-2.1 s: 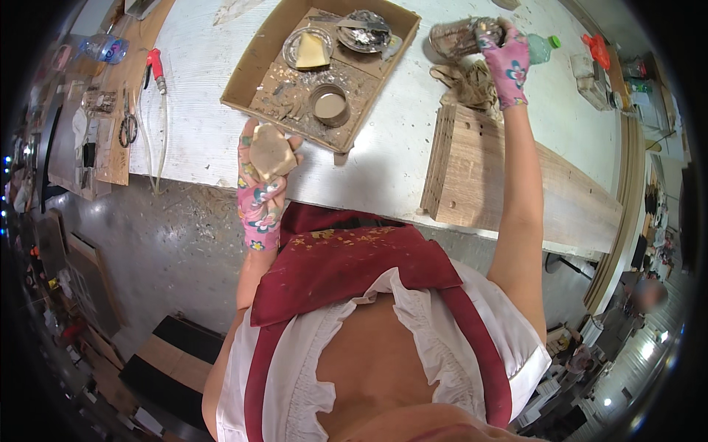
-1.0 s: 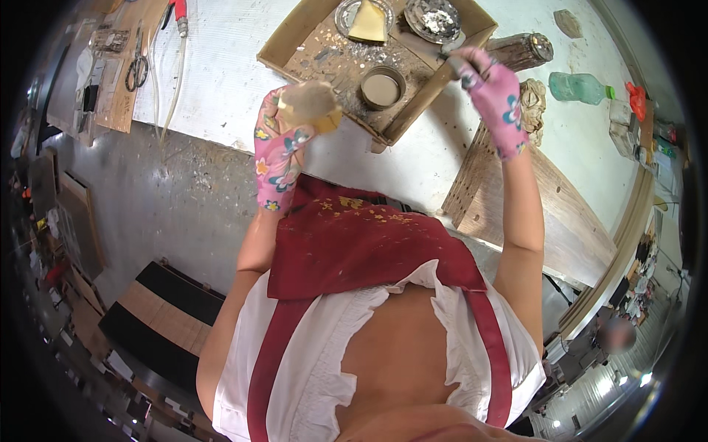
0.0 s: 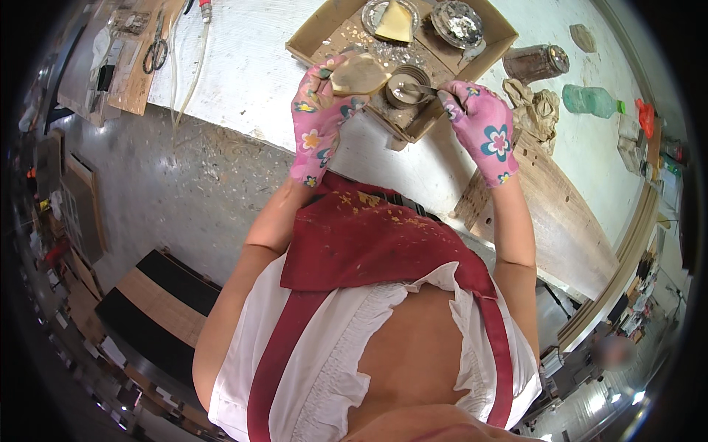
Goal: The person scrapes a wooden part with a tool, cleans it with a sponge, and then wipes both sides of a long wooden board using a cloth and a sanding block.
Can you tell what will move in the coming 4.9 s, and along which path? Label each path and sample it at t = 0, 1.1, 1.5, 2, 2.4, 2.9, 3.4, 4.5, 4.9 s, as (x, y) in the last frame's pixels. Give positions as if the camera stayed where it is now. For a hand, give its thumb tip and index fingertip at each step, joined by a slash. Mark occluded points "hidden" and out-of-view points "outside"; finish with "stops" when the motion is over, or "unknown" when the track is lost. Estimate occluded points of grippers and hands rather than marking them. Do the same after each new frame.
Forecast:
yellow sponge coated with beige putty: (358, 75) (378, 77) (381, 78) (387, 79) (386, 80) (388, 81) (383, 81) (368, 70) (369, 71)
metal putty knife: (426, 91) (445, 99) (442, 95) (446, 95) (435, 104) (429, 96) (437, 86) (426, 86) (423, 87)
left hand: (360, 95)/(338, 58) (378, 97)/(358, 59) (381, 98)/(364, 61) (391, 100)/(372, 61) (376, 91)/(362, 60) (375, 93)/(365, 62) (370, 85)/(366, 63) (359, 88)/(345, 52) (362, 88)/(347, 53)
right hand: (446, 95)/(444, 89) (453, 117)/(447, 109) (449, 112)/(441, 105) (450, 121)/(446, 101) (452, 126)/(448, 110) (442, 108)/(436, 100) (449, 102)/(444, 96) (419, 90)/(421, 89) (436, 92)/(434, 89)

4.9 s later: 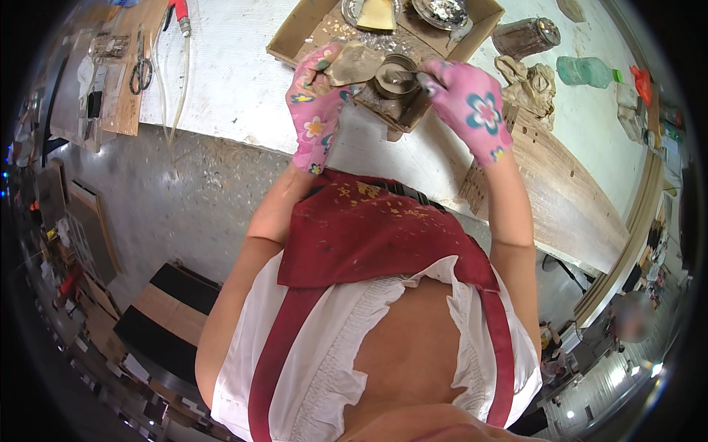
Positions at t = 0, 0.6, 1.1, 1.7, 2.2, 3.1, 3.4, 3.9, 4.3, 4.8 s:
yellow sponge coated with beige putty: (355, 64) (360, 64) (372, 68) (378, 72) (385, 78) (379, 75) (378, 74) (380, 71) (381, 73) (389, 77)
metal putty knife: (410, 75) (423, 88) (428, 79) (415, 88) (417, 87) (417, 90) (447, 83) (426, 95) (446, 82) (410, 98)
left hand: (350, 83)/(331, 49) (355, 80)/(335, 49) (378, 92)/(357, 56) (371, 89)/(357, 57) (374, 94)/(364, 61) (372, 91)/(361, 55) (376, 90)/(365, 60) (376, 90)/(365, 57) (370, 89)/(363, 58) (372, 92)/(370, 61)
right hand: (427, 78)/(424, 75) (447, 106)/(443, 93) (450, 98)/(443, 91) (438, 102)/(432, 92) (442, 100)/(433, 94) (445, 102)/(438, 98) (468, 106)/(462, 94) (457, 122)/(451, 100) (469, 105)/(461, 92) (444, 107)/(435, 99)

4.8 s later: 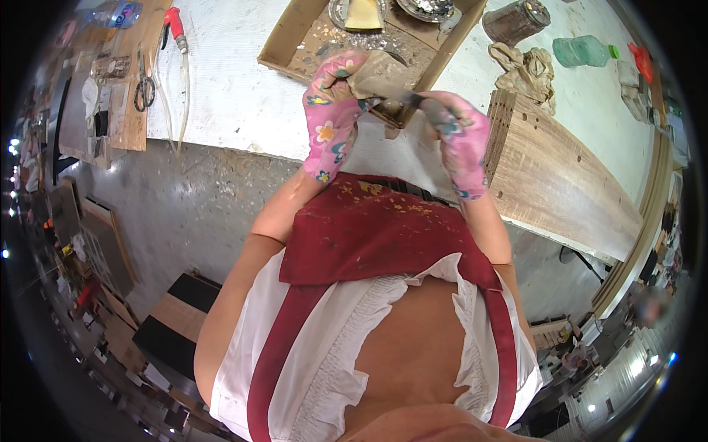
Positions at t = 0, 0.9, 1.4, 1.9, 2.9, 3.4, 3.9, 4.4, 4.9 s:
yellow sponge coated with beige putty: (377, 75) (354, 70) (348, 65) (348, 66) (364, 70) (367, 72) (371, 75) (372, 75) (364, 68)
metal putty knife: (399, 94) (421, 73) (409, 72) (397, 72) (402, 80) (410, 74) (424, 69) (404, 93) (412, 80)
left hand: (362, 91)/(356, 61) (344, 82)/(328, 58) (343, 85)/(321, 54) (344, 85)/(322, 53) (360, 86)/(338, 55) (358, 82)/(340, 59) (361, 81)/(346, 59) (364, 85)/(351, 59) (372, 92)/(343, 60)
right hand: (434, 99)/(425, 91) (445, 85)/(439, 81) (401, 73)/(402, 72) (414, 70)/(410, 64) (434, 91)/(426, 85) (437, 86)/(428, 79) (447, 85)/(438, 79) (443, 98)/(432, 95) (443, 109)/(435, 88)

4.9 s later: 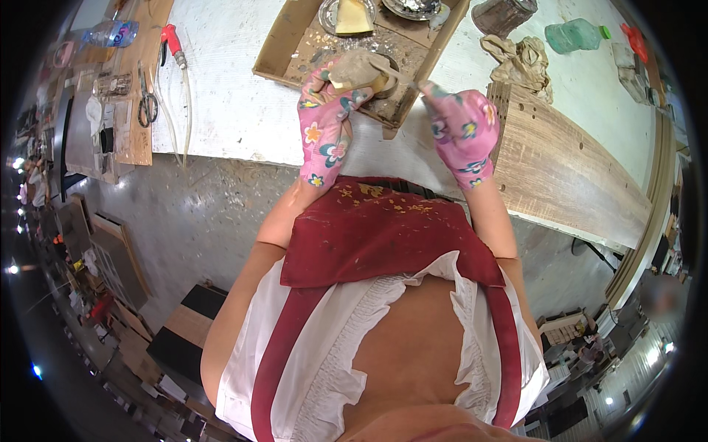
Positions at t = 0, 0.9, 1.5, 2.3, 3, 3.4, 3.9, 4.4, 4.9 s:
yellow sponge coated with beige putty: (356, 71) (364, 70) (369, 78) (375, 81) (373, 78) (372, 77) (377, 76) (374, 77) (364, 71)
metal putty knife: (403, 78) (396, 82) (404, 73) (414, 86) (430, 74) (425, 77) (407, 92) (440, 80) (425, 103)
left hand: (365, 94)/(335, 65) (371, 91)/(351, 62) (363, 102)/(347, 73) (363, 97)/(353, 69) (360, 96)/(346, 63) (361, 96)/(347, 62) (370, 97)/(354, 65) (372, 98)/(356, 65) (362, 94)/(341, 61)
right hand: (436, 105)/(425, 85) (434, 88)/(422, 81) (435, 84)/(424, 80) (446, 100)/(435, 91) (458, 89)/(450, 82) (449, 91)/(442, 86) (437, 97)/(427, 94) (463, 96)/(459, 88) (443, 118)/(433, 101)

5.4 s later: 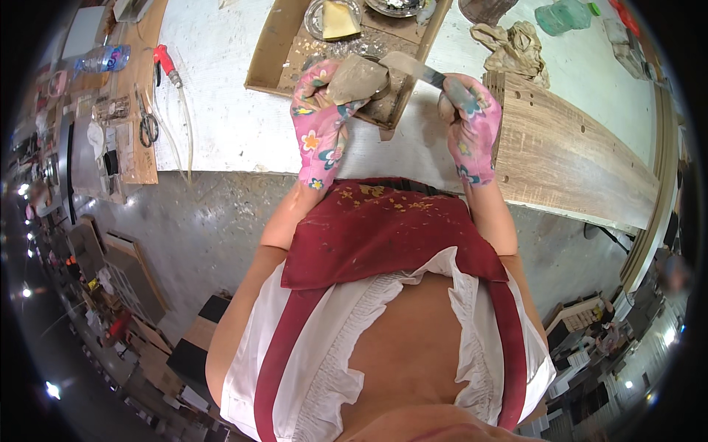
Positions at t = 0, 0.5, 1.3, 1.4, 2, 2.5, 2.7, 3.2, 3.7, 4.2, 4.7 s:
yellow sponge coated with beige putty: (357, 80) (368, 84) (364, 81) (370, 83) (362, 76) (369, 85) (336, 79) (329, 79) (305, 93) (266, 111) (268, 130)
metal putty knife: (419, 71) (380, 95) (434, 72) (389, 93) (390, 73) (397, 83) (431, 23) outside outside hidden hidden
brown-stained clear jar: (486, 8) (486, 8) (486, 8) (486, 8) (486, 8) (486, 8) (486, 8) (486, 8) outside (391, 62) (361, 87)
left hand: (358, 102)/(332, 72) (358, 97)/(338, 72) (367, 102)/(346, 71) (365, 104)/(345, 73) (362, 94)/(347, 68) (359, 105)/(340, 69) (339, 103)/(310, 71) (338, 102)/(306, 69) (310, 111)/(282, 84) (268, 129)/(249, 109) (271, 149)/(251, 131)
right hand: (453, 87)/(441, 82) (419, 94)/(408, 89) (463, 83)/(450, 80) (426, 94)/(415, 95) (426, 111)/(409, 87) (434, 87)/(421, 78) (457, 43)/(451, 27) outside outside (417, 70)/(451, 5) (372, 81)/(375, 25)

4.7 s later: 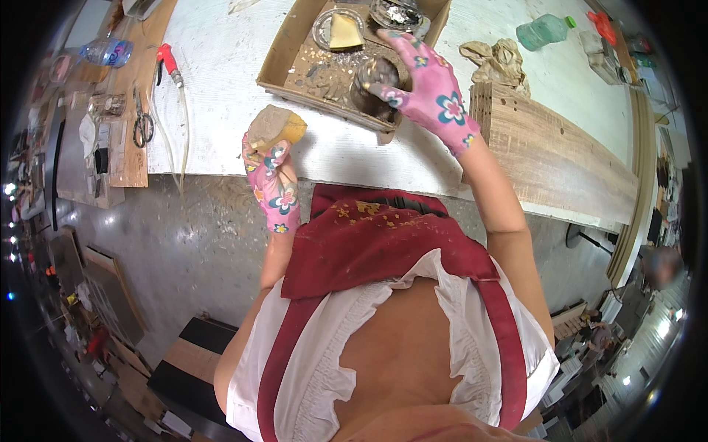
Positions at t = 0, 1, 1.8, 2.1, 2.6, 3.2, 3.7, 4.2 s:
yellow sponge coated with beige putty: (277, 127) (535, 209) (560, 187) (589, 181) (588, 185) (577, 177) (605, 177) (587, 177)
brown-stained clear jar: (377, 84) (402, 88) stops
crumpled beige cloth: (498, 64) (498, 64) (498, 64) (498, 64) (518, 71) (536, 55) (594, 177) (592, 160)
left hand: (280, 144)/(259, 127) (531, 225)/(531, 191) (564, 218)/(557, 185) (565, 190)/(561, 167) (523, 77)/(519, 50) (540, 74)/(542, 53) (592, 198)/(595, 167) (591, 192)/(582, 162)
right hand: (381, 85)/(388, 34) (540, 239)/(540, 193) (575, 195)/(560, 179) (596, 190)/(584, 168) (595, 191)/(582, 172) (585, 182)/(575, 165) (611, 182)/(600, 161) (593, 190)/(587, 166)

